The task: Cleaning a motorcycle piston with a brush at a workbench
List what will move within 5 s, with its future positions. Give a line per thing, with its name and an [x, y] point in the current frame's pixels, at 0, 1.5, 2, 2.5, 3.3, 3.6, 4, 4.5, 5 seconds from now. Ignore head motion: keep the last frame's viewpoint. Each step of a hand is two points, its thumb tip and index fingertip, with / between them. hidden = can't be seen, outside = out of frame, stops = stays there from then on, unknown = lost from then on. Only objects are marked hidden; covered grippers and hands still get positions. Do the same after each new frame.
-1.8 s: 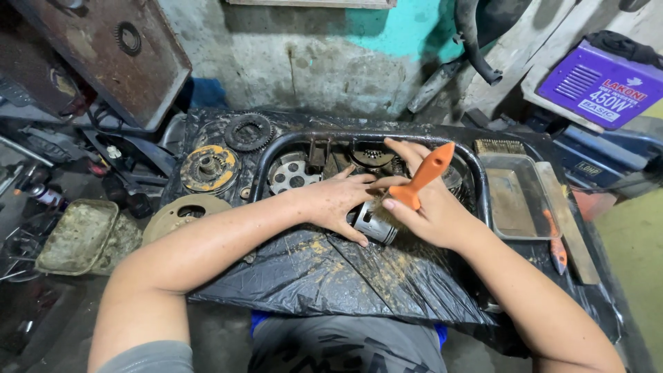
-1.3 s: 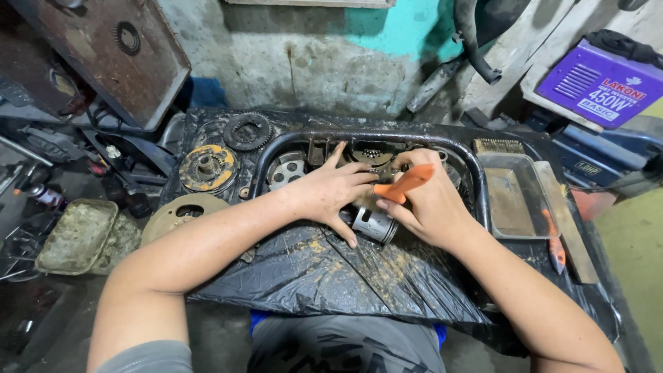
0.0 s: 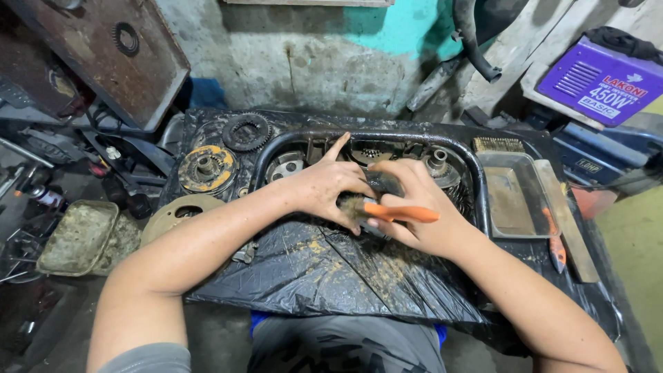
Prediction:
silver motorcycle piston: [371, 223] [373, 220] [364, 225] [366, 226] [369, 235] [368, 237] [372, 236] [372, 235] [370, 225]
orange-handled paintbrush: [385, 211] [417, 173] [392, 218] [391, 210] [399, 198] [397, 201] [395, 195] [394, 191] [394, 232]
left hand: [358, 237]/[372, 196] [346, 245]/[362, 202] [352, 258]/[360, 211] [353, 253]/[368, 205] [350, 256]/[356, 216] [346, 259]/[358, 219] [356, 259]/[367, 210] [355, 255]/[362, 216] [356, 250]/[365, 201]
right hand: [366, 222]/[394, 215] [392, 182]/[405, 184] [372, 231]/[366, 223] [369, 226]/[369, 214] [376, 215]/[383, 213] [371, 214]/[374, 204] [371, 205]/[390, 205] [392, 195]/[413, 206] [376, 239]/[388, 234]

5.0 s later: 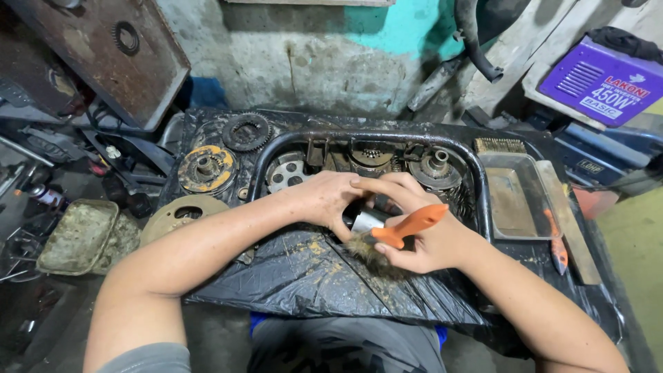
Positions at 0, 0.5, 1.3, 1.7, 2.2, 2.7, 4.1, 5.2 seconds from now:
orange-handled paintbrush: [396, 233] [406, 205] [394, 220] [405, 196] [401, 197] [403, 197] [409, 188] [408, 185]
left hand: [357, 251]/[366, 202] [362, 247]/[376, 196] [357, 251]/[385, 188] [360, 252]/[388, 186] [360, 255]/[394, 191] [358, 258]/[385, 201] [370, 250]/[390, 162] [365, 242]/[384, 150]
right hand: [377, 241]/[390, 235] [382, 208]/[409, 216] [369, 229]/[395, 226] [382, 202]/[409, 209] [382, 200]/[406, 207] [381, 206]/[399, 208] [387, 194]/[404, 198] [390, 189]/[406, 193]

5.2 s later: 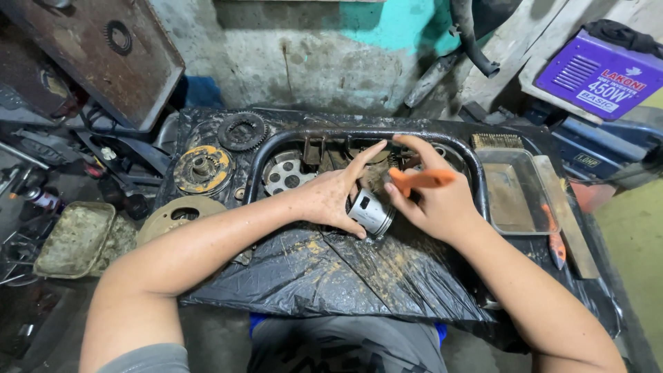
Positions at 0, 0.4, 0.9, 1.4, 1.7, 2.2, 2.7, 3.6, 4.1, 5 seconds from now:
silver motorcycle piston: [371, 212] [364, 208] [367, 218] [361, 215] [365, 215] [363, 214] [369, 189] [369, 188] [363, 188] [362, 191]
orange-handled paintbrush: [406, 181] [396, 211] [406, 183] [401, 212] [402, 185] [391, 230] [409, 178] [413, 182] [407, 195] [410, 182]
left hand: [364, 239]/[382, 146] [376, 235]/[383, 145] [363, 247]/[390, 165] [361, 251]/[380, 189] [364, 242]/[386, 166] [378, 233]/[380, 185] [358, 207]/[368, 175] [376, 179]/[381, 163] [360, 162]/[360, 176] [362, 156]/[371, 173]
right hand: [388, 185]/[404, 189] [367, 220]/[390, 218] [386, 193]/[407, 199] [377, 222]/[406, 224] [383, 193]/[411, 200] [366, 239]/[398, 232] [395, 178]/[417, 184] [394, 181]/[409, 189] [386, 205]/[406, 205] [394, 178]/[417, 185]

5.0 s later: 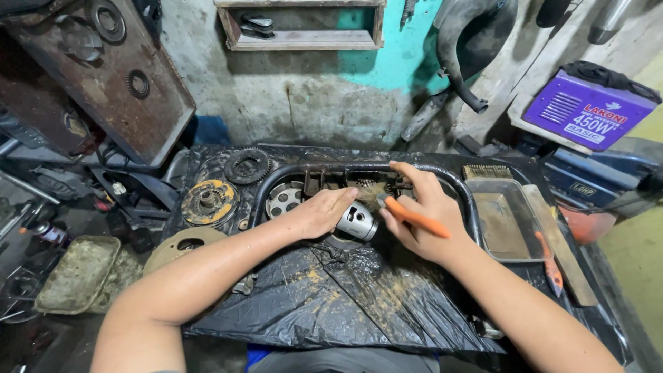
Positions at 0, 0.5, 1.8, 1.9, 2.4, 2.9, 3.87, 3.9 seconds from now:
silver motorcycle piston: [357, 221] [353, 220] [374, 243] [372, 243] [369, 238] stops
orange-handled paintbrush: [400, 211] [385, 230] [431, 199] [423, 212] [409, 242] [399, 235] [402, 230] [405, 226]
left hand: [356, 188]/[365, 203] [353, 190]/[363, 204] [375, 270]/[386, 230] [371, 273]/[383, 233] [376, 262]/[381, 224] [380, 256]/[378, 212] [378, 255]/[376, 217] [378, 256]/[377, 218]
right hand: [385, 208]/[406, 214] [367, 234]/[388, 230] [405, 201]/[409, 219] [392, 217]/[408, 231] [381, 240]/[406, 244] [380, 227]/[406, 237] [374, 235]/[382, 231] [374, 235]/[383, 230]

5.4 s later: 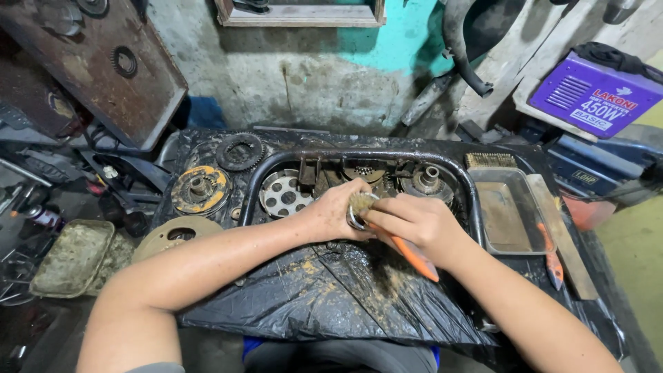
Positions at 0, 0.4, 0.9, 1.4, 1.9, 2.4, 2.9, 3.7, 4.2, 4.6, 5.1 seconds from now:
orange-handled paintbrush: [394, 237] [400, 215] [409, 214] [407, 222] [414, 216] [409, 210] [418, 215] [409, 219] [419, 210] [415, 204] [408, 216]
right hand: [371, 218]/[369, 217] [370, 222]/[366, 211] [373, 220]/[373, 206] [372, 219]/[373, 209] [387, 214]/[390, 208] [378, 203]/[377, 194] [384, 216]/[384, 216] [374, 219]/[374, 217] [393, 205]/[392, 211] [382, 198]/[378, 187] [375, 212]/[372, 212]

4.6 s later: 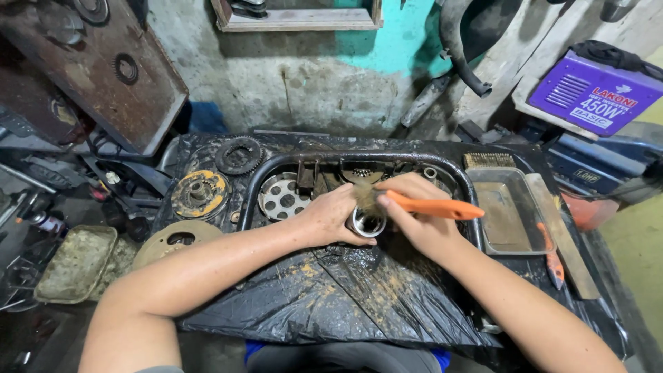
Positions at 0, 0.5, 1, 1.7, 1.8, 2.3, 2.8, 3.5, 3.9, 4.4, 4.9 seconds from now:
silver motorcycle piston: [367, 221] [362, 216] [358, 207] [360, 215] [359, 214] [364, 219] [366, 213] [363, 219] stops
orange-handled paintbrush: [412, 205] [405, 217] [425, 195] [420, 204] [420, 207] [420, 204] [423, 198] [426, 201] [432, 187] [415, 192] [428, 194]
left hand: [376, 246]/[369, 206] [370, 250]/[373, 205] [372, 235]/[377, 182] [365, 233]/[372, 191] [363, 235]/[371, 192] [367, 239]/[380, 181] [369, 237]/[374, 187] [362, 241]/[376, 190] [360, 241]/[374, 195] [363, 232]/[376, 193] [362, 223]/[375, 190]
right hand: [379, 199]/[376, 189] [373, 214]/[369, 213] [399, 189]/[394, 194] [393, 192]/[384, 195] [391, 198]/[390, 211] [388, 199]/[382, 189] [397, 186]/[392, 172] [393, 193]/[385, 192] [407, 176]/[398, 178] [394, 188]/[383, 193] [398, 190]/[392, 192]

